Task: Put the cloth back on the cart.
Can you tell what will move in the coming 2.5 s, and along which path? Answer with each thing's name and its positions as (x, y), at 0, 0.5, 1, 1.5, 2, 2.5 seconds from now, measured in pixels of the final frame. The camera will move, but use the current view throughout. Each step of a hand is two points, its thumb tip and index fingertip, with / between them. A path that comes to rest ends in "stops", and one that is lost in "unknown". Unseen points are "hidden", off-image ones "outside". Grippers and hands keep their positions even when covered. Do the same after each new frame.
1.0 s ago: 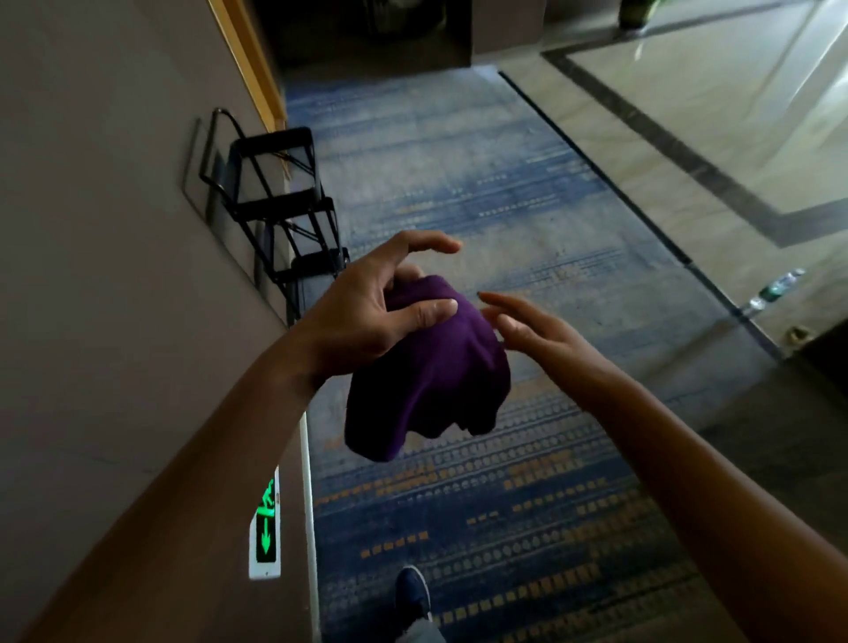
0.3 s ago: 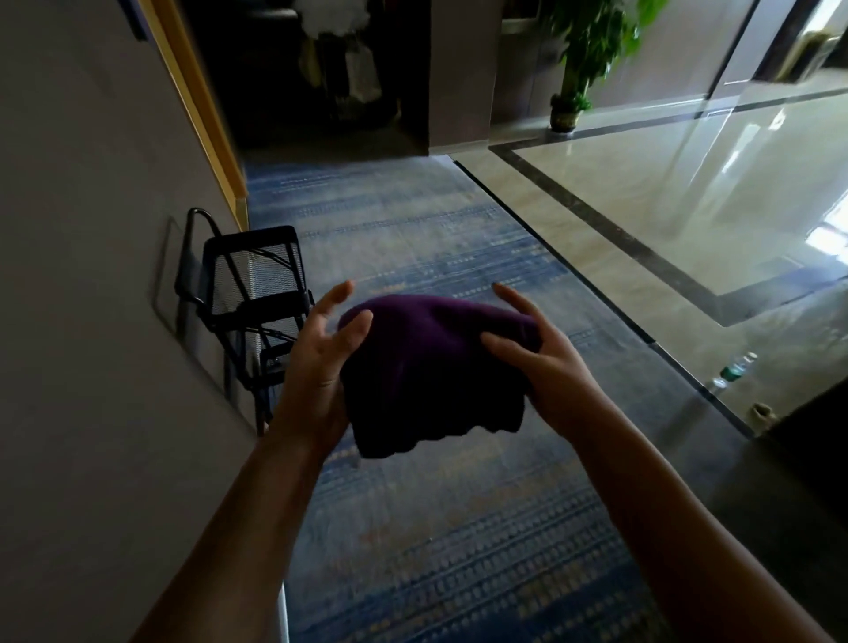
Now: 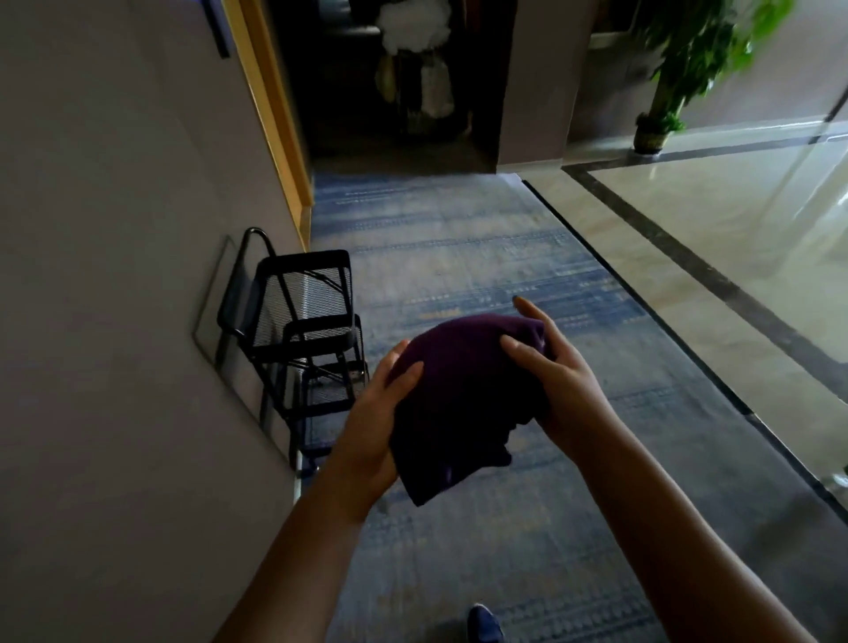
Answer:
purple cloth: (461, 395) (368, 259) (314, 249) (299, 277) (306, 305) (306, 295)
left hand: (428, 364)/(425, 337) (332, 248)/(312, 230) (295, 264)/(292, 246) (286, 293)/(284, 274) (302, 313)/(284, 317) (287, 302)/(263, 314)
right hand: (500, 346)/(515, 302) (384, 223)/(387, 188) (327, 228)/(315, 212) (302, 266)/(288, 266) (305, 289)/(289, 291) (300, 274)/(282, 270)

